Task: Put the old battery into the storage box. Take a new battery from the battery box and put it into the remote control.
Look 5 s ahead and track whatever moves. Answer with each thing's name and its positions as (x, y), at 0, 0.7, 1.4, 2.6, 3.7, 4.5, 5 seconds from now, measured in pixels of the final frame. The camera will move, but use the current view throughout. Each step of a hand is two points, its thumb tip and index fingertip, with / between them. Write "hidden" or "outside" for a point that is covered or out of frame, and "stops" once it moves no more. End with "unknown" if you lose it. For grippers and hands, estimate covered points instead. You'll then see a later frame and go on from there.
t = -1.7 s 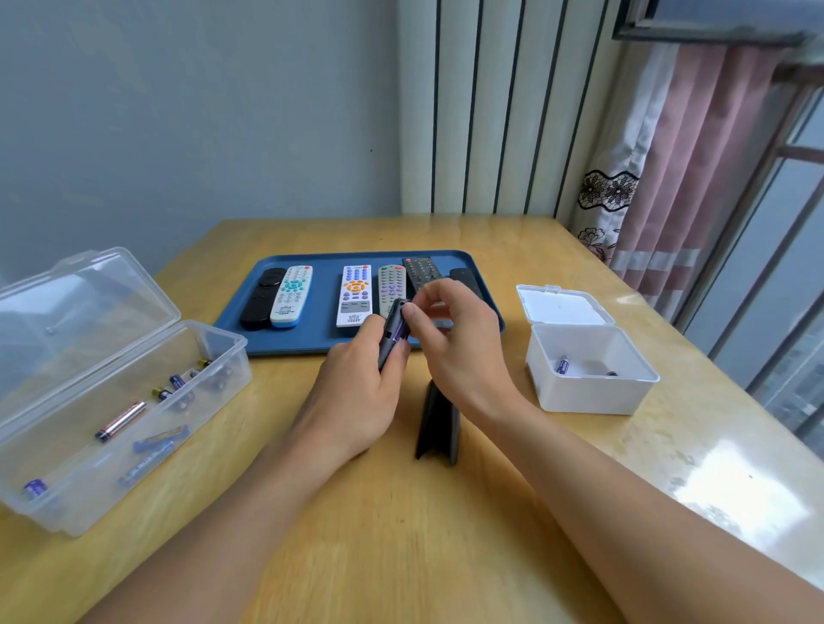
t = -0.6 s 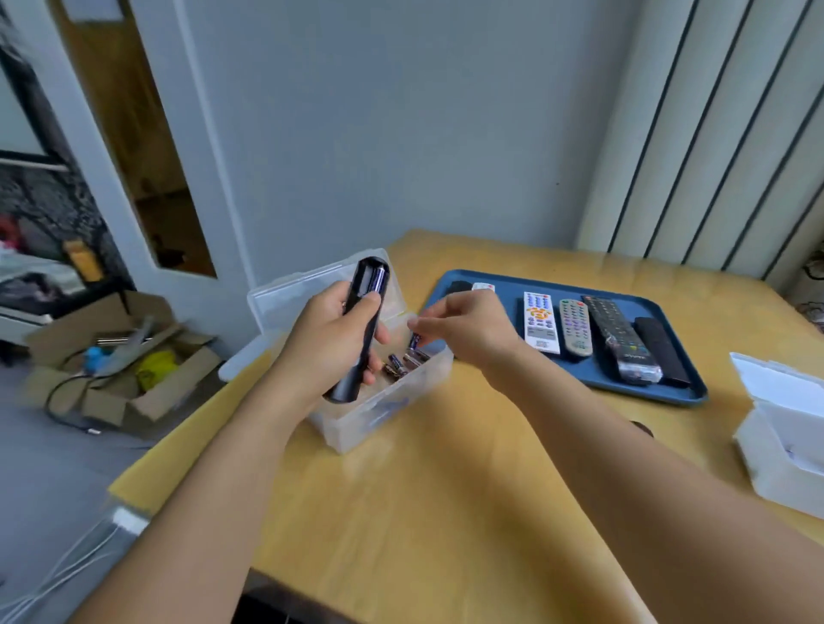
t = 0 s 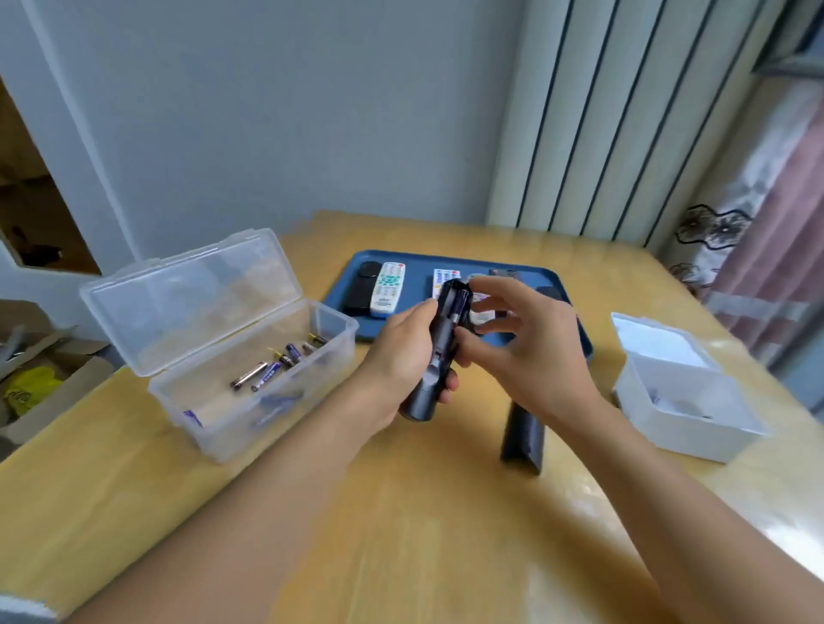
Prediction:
slim black remote control: (435, 350) (471, 384) (469, 377) (409, 379) (567, 378) (560, 378) (559, 381)
purple battery: (457, 304) (500, 346) (494, 340) hidden hidden hidden hidden
left hand: (435, 300)/(459, 336) (480, 343)/(499, 372) (477, 337)/(490, 370) (395, 350)/(423, 356) (608, 356)/(608, 356) (599, 352)/(588, 363) (597, 352)/(592, 363)
right hand: (457, 332)/(468, 284) (491, 361)/(507, 316) (491, 360)/(504, 348) (342, 312)/(322, 305) (639, 400)/(665, 399) (656, 397)/(682, 394) (682, 399)/(705, 399)

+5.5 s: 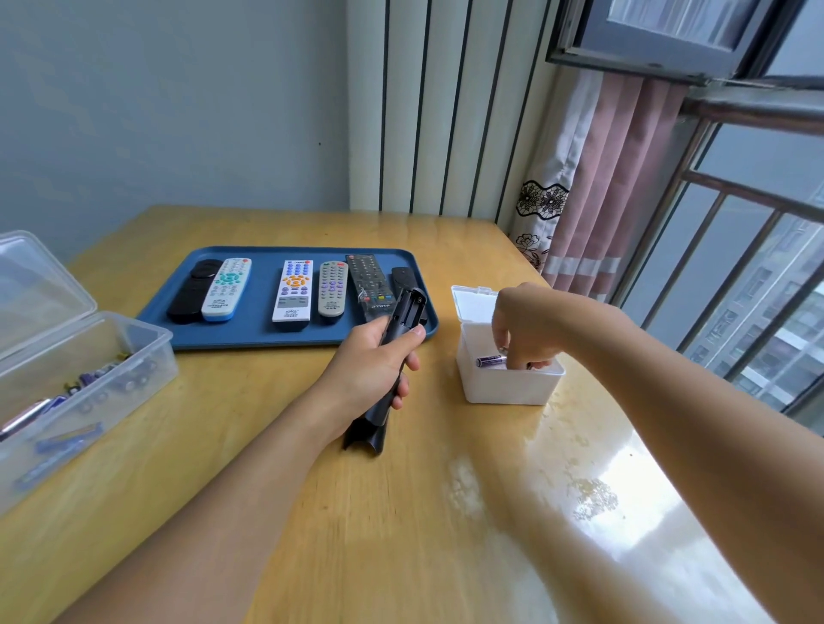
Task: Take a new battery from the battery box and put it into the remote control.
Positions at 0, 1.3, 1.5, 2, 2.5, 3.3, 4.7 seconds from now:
slim black remote control: (391, 359) (345, 347) (335, 364) (351, 363) (349, 366) (334, 357) (332, 359)
purple and silver battery: (493, 362) (411, 290) (384, 290) (380, 299) (351, 313) (330, 302) (330, 307)
left hand: (421, 326)/(423, 335) (345, 303)/(369, 322) (331, 316)/(364, 340) (356, 318)/(378, 333) (354, 325)/(356, 349) (330, 313)/(338, 335) (346, 316)/(354, 332)
right hand: (519, 360)/(523, 360) (403, 286)/(405, 281) (378, 282)/(383, 278) (369, 288)/(374, 294) (362, 304)/(355, 307) (372, 298)/(362, 298) (353, 314)/(339, 309)

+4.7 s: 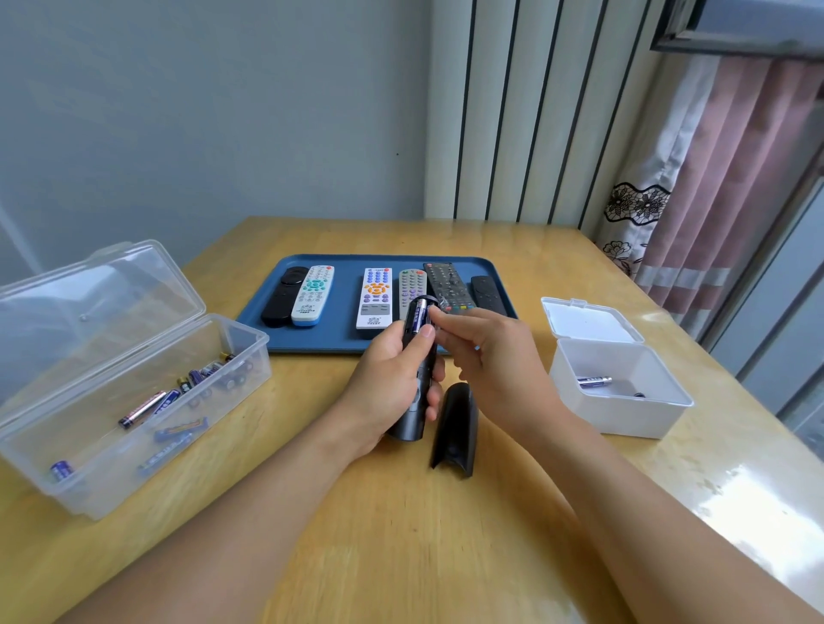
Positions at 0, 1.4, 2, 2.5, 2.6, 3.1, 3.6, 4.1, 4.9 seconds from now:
slim black remote control: (418, 371) (420, 368) (437, 348) stops
curved black battery cover: (456, 428) (460, 323) (476, 324) (467, 330) (467, 335) (470, 332) (468, 337) (470, 335) (464, 329)
purple and silver battery: (418, 316) (439, 313) hidden hidden hidden hidden hidden hidden hidden
left hand: (434, 327)/(441, 343) (429, 329)/(459, 349) (443, 363)/(435, 358) (450, 370)/(447, 358) (452, 375)/(448, 359) (456, 379)/(453, 360) (453, 379)/(457, 355) (449, 371)/(456, 351) (449, 363)/(458, 347)
right hand: (442, 324)/(426, 319) (433, 373)/(475, 272) (474, 327)/(487, 295) (476, 334)/(478, 300) (478, 333)/(479, 301) (479, 333)/(482, 292) (476, 339)/(481, 299) (479, 337)/(488, 307) (473, 333)/(481, 293)

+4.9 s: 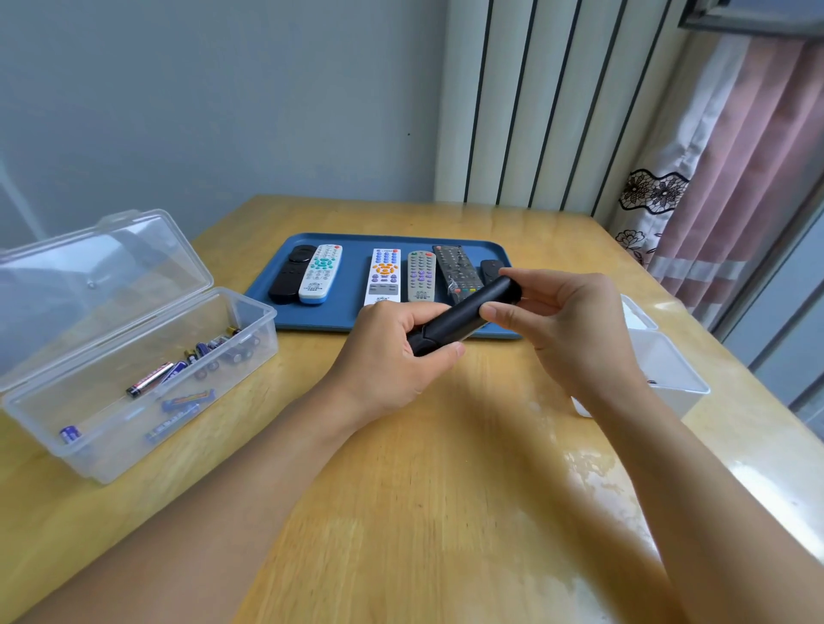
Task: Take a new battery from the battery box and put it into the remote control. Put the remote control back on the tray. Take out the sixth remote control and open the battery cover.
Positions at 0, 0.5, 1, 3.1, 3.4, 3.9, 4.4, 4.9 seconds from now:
slim black remote control: (447, 327) (432, 321) (376, 263) (352, 276) stops
curved black battery cover: (474, 309) (454, 309) hidden hidden hidden hidden hidden hidden
white and blue remote control: (321, 273) (321, 273) (321, 273) (420, 282) (419, 358) (421, 381) (421, 375) (420, 382)
small blue battery cover: hidden hidden hidden (424, 267) (428, 302) (443, 330) stops
left hand: (458, 343)/(467, 327) (438, 345)/(437, 335) (331, 318)/(300, 251) (439, 308)/(418, 271) (414, 295)/(436, 315) (430, 322)/(456, 328) (431, 318)/(456, 320) (434, 320)/(460, 319)
right hand: (483, 313)/(493, 272) (479, 315)/(478, 273) (390, 284)/(386, 265) (438, 236)/(410, 315) (422, 320)/(434, 275) (434, 354)/(441, 323) (434, 344)/(442, 312) (433, 355)/(439, 321)

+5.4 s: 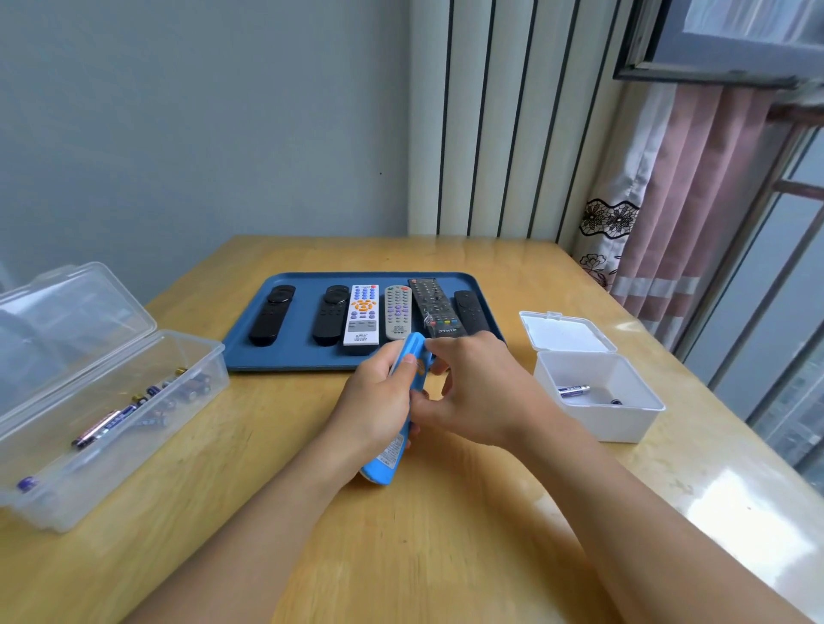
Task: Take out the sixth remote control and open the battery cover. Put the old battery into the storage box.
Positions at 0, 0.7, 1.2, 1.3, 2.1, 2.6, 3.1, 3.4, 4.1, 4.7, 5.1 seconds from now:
white and blue remote control: (402, 412) (389, 397) (410, 406) (411, 406) (411, 396) (403, 394) (399, 402) (401, 404) (401, 400) stops
small blue battery cover: (422, 360) (444, 378) (458, 426) stops
purple battery: hidden (400, 354) (430, 360) (430, 361) (423, 358) (418, 357) (426, 364) (431, 368) (419, 368) stops
purple battery: hidden (393, 353) (424, 358) (423, 358) hidden hidden hidden hidden hidden (415, 358) (414, 361)
left hand: (410, 353)/(428, 360) (391, 355)/(410, 349) (432, 385)/(457, 354) (427, 400)/(459, 351) (427, 398)/(447, 337) (426, 407)/(444, 343) (424, 419)/(452, 352) (421, 417)/(453, 363) (419, 402)/(438, 359) (427, 397)/(435, 350) (426, 399)/(434, 356)
right hand: (412, 392)/(440, 385) (442, 381)/(446, 365) (440, 345)/(432, 348) (442, 343)/(434, 346) (428, 343)/(424, 340) (426, 340)/(418, 334) (417, 367)/(430, 370) (425, 374)/(435, 373) (426, 372)/(427, 374) (431, 345)/(420, 351) (429, 339)/(418, 349)

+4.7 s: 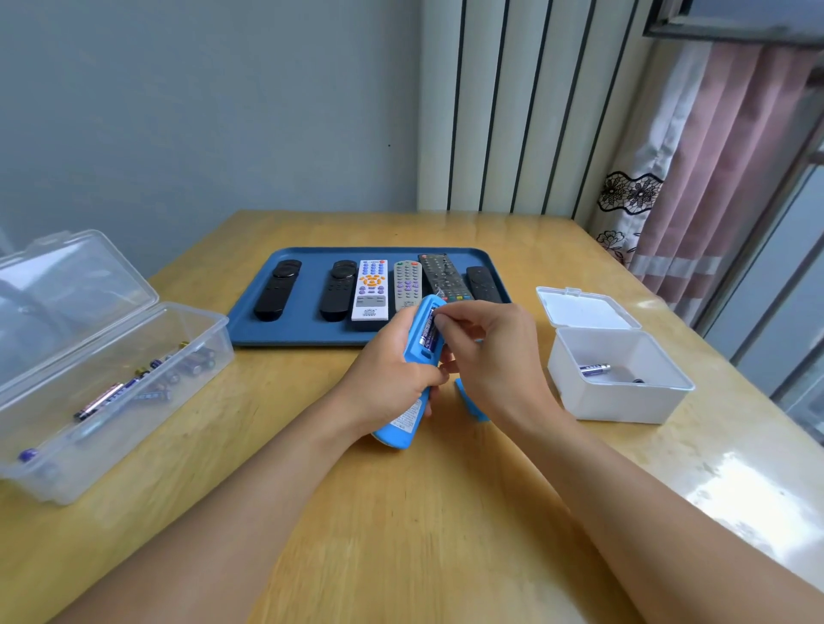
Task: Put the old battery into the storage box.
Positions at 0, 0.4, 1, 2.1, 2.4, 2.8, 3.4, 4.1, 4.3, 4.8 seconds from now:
white and blue remote control: (415, 372) (415, 374) (415, 378) (389, 371) (393, 377) (398, 385) (397, 384) (392, 373) (394, 374) (330, 363)
purple battery: (434, 335) (433, 337) (432, 338) (476, 333) hidden hidden hidden (442, 348) (441, 339) (436, 313)
purple battery: (427, 333) (426, 336) (427, 337) (410, 331) (416, 341) (421, 351) (416, 350) (418, 335) (414, 336) (426, 306)
left hand: (439, 374)/(449, 325) (438, 376)/(447, 331) (433, 380)/(445, 341) (398, 321)/(426, 323) (402, 318)/(435, 333) (414, 325)/(435, 352) (408, 318)/(420, 354) (388, 313)/(419, 345) (391, 312)/(426, 338) (327, 315)/(349, 323)
right hand: (444, 319)/(433, 325) (442, 313)/(431, 323) (451, 306)/(444, 323) (452, 313)/(443, 311) (419, 349)/(430, 341) (418, 362)/(435, 354) (427, 358)/(434, 364) (430, 341)/(405, 325) (425, 337)/(404, 334) (407, 287)/(419, 306)

